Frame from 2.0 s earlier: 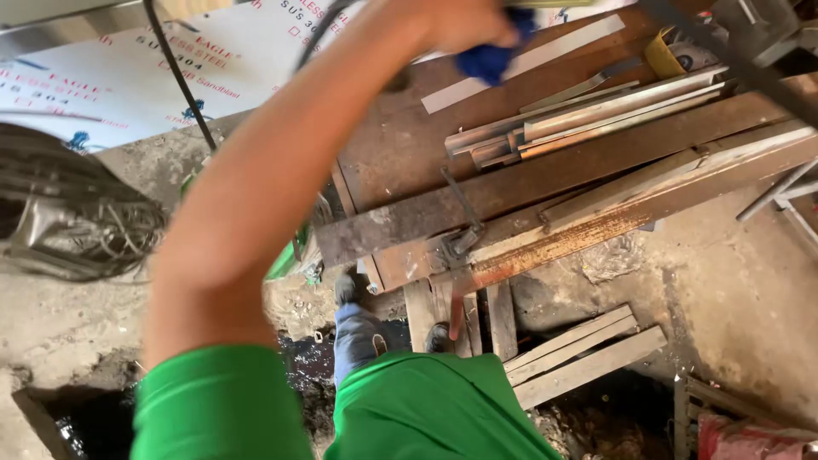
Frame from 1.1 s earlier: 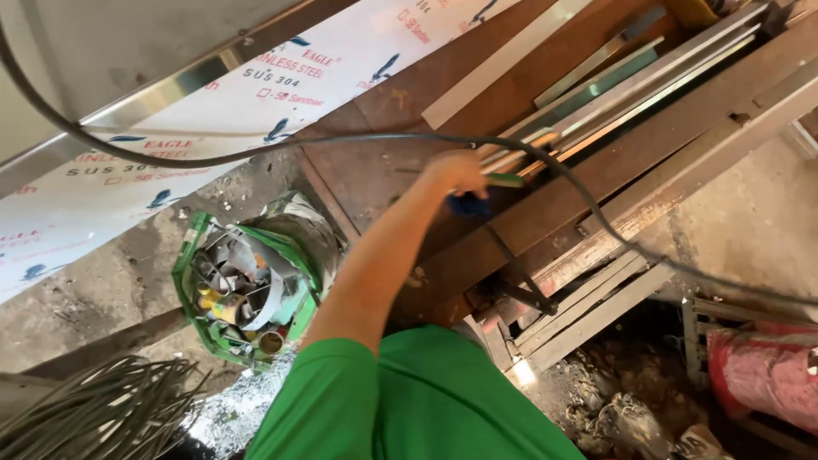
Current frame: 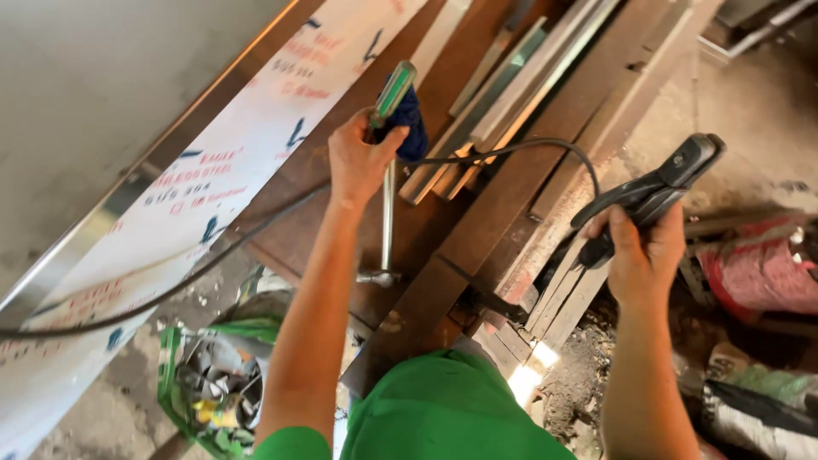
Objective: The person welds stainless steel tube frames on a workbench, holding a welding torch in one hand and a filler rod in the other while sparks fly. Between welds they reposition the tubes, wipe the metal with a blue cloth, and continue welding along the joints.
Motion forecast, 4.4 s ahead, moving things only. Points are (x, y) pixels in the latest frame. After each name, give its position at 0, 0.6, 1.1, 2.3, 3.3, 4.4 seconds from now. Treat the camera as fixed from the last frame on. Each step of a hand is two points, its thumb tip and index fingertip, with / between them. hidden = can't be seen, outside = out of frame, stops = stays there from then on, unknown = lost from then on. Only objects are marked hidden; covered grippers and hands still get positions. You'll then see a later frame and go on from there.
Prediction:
blue cloth: (409, 128) (420, 220) (411, 266) hidden (144, 13) (144, 13)
steel-handled hammer: (387, 224) (387, 224) (387, 224) (387, 224) (286, 238) (98, 103)
green-handled screwdriver: (387, 102) (484, 195) (462, 208) (304, 190) stops
black welding electrode holder with rod and cable: (652, 194) (613, 164) (538, 150) (429, 161) (469, 134) (360, 154)
left hand: (407, 133)/(399, 127) (419, 227)/(411, 206) (427, 245)/(420, 243) unknown
right hand: (613, 206)/(628, 199) (559, 169)/(584, 169) (504, 157)/(522, 153) (424, 186)/(432, 126) (459, 167)/(457, 129) (367, 186)/(366, 116)

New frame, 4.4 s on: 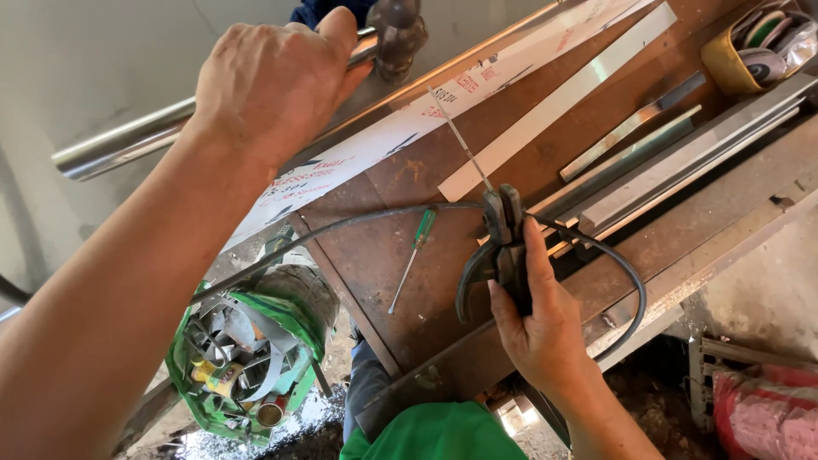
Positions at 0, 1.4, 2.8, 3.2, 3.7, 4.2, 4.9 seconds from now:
steel-handled hammer: (249, 100) (240, 110) (243, 113) (243, 112) (259, 104) (385, 63) (392, 81)
black welding electrode holder with rod and cable: (507, 253) (489, 246) (492, 248) (491, 246) (554, 256) (598, 287) (593, 318)
left hand: (367, 63)/(321, 50) (353, 72)/(315, 67) (337, 68)/(312, 70) (339, 73)/(313, 72) (359, 57)/(312, 35) (423, 57)/(384, 38) (459, 68)/outside
right hand: (496, 285)/(539, 222) (483, 278)/(518, 218) (485, 279)/(519, 216) (483, 279)/(518, 219) (528, 288)/(590, 235) (560, 314)/(643, 264) (562, 335)/(651, 291)

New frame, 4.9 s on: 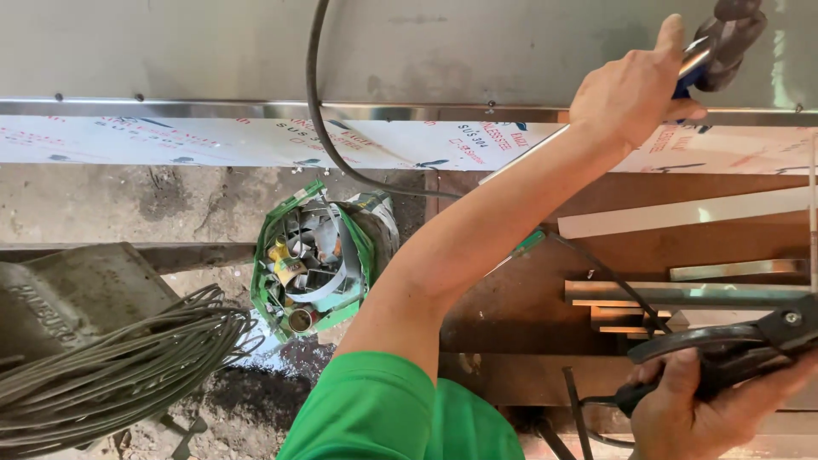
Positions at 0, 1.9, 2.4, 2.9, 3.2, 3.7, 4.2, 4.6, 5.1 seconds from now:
steel-handled hammer: (633, 100) (798, 297) (337, 204) (194, 102) (189, 114) (309, 147) (320, 90) (315, 80) (313, 73)
black welding electrode holder with rod and cable: (729, 351) outside (553, 324) (487, 260) (397, 246) (446, 225) (349, 219) (297, 222) (306, 219)
left hand: (701, 114)/(666, 34) outside (361, 198)/(346, 180) (203, 73)/(181, 62) (191, 82)/(189, 79) (295, 107)/(300, 93) (257, 45)/(310, 74) (256, 36)/(309, 66) (259, 31)/(316, 66)
right hand: (683, 356)/(808, 347) outside (539, 350)/(582, 286) (475, 305)/(511, 226) (401, 282)/(410, 206) (417, 262)/(478, 175) (359, 258)/(355, 177) (317, 264)/(295, 190) (325, 259)/(309, 181)

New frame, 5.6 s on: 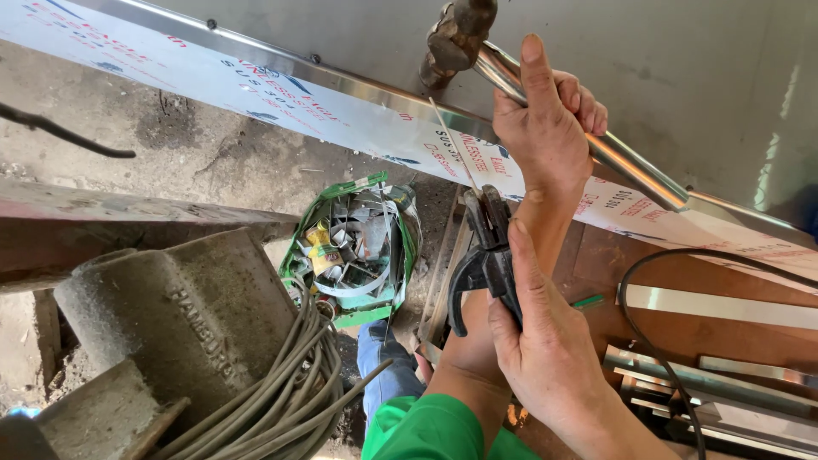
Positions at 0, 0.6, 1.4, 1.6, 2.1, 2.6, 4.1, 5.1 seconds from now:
steel-handled hammer: (557, 115) (555, 115) (569, 92) (566, 94) (561, 94) (562, 98) (557, 100) (561, 105)
black welding electrode holder with rod and cable: (493, 259) (470, 255) (455, 255) (453, 248) (469, 250) (472, 250) stops
left hand: (527, 47)/(558, 106) (528, 48)/(553, 100) (528, 20)/(567, 80) (530, 26)/(560, 78) (529, 24)/(565, 86) (528, 31)/(563, 86) (528, 34)/(557, 89) (532, 38)/(562, 94)
right hand: (495, 307)/(526, 226) (473, 300)/(502, 220) (462, 304)/(479, 223) (458, 298)/(479, 219) (475, 300)/(500, 218) (477, 301)/(502, 219) (479, 297)/(506, 218) (480, 297)/(509, 215)

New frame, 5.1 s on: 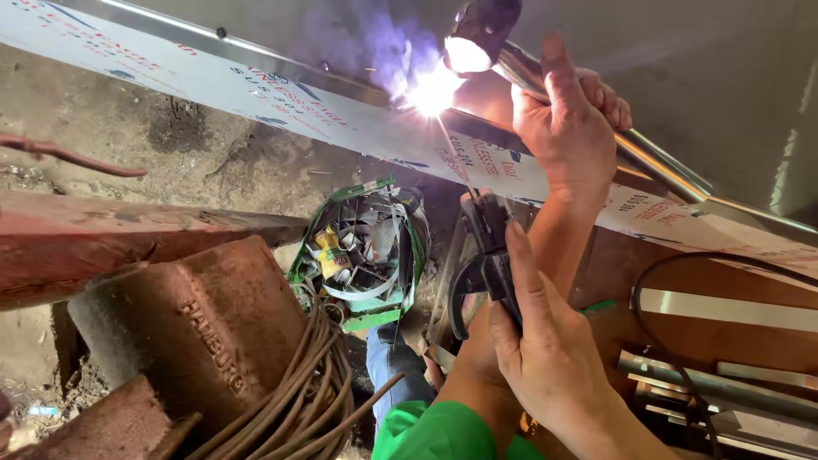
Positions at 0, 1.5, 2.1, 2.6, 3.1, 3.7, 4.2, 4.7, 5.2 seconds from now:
steel-handled hammer: (578, 112) (723, 249) outside outside outside outside outside stops
black welding electrode holder with rod and cable: (491, 263) outside (676, 381) (655, 342) (649, 338) stops
left hand: (548, 44)/(578, 100) (491, 97)/(501, 141) (613, 195)/(592, 231) (608, 192)/(586, 224) (625, 206)/(598, 237) (624, 213)/(594, 244) stops
right hand: (493, 309)/(525, 226) outside (653, 411)/(725, 361) (634, 377)/(705, 322) (629, 372)/(701, 321) (630, 374)/(697, 322) (629, 373)/(694, 322) (626, 371)/(685, 316) (626, 374)/(690, 323)

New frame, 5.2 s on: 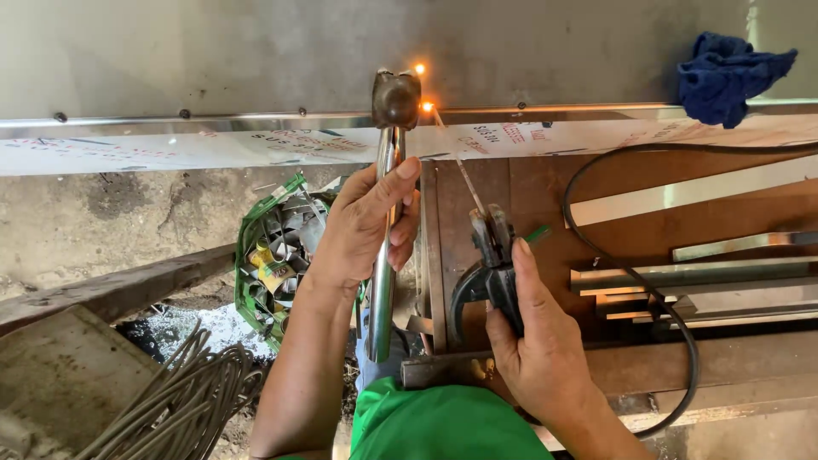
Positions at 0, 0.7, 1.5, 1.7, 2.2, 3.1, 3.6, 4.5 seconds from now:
blue cloth: (729, 78) (729, 78) (729, 78) (729, 78) (729, 78) (441, 101) (437, 86) (380, 102)
steel-handled hammer: (389, 212) (384, 210) (494, 288) (536, 318) (586, 178) (705, 33) stops
black welding electrode holder with rod and cable: (496, 272) (494, 271) (647, 317) (720, 341) outside outside (808, 403) (793, 385)
left hand: (407, 163)/(407, 203) (409, 166)/(410, 207) (403, 133)/(407, 173) (439, 131)/(425, 172) (503, 81)/(458, 103) (434, 118)/(450, 87) (442, 115)/(469, 74) (365, 100)/(373, 64)
right hand: (492, 311)/(527, 244) (489, 308)/(521, 239) (605, 349)/(696, 292) (661, 366)/(778, 315) (767, 413)/outside (785, 417)/outside (733, 400)/outside (735, 391)/outside

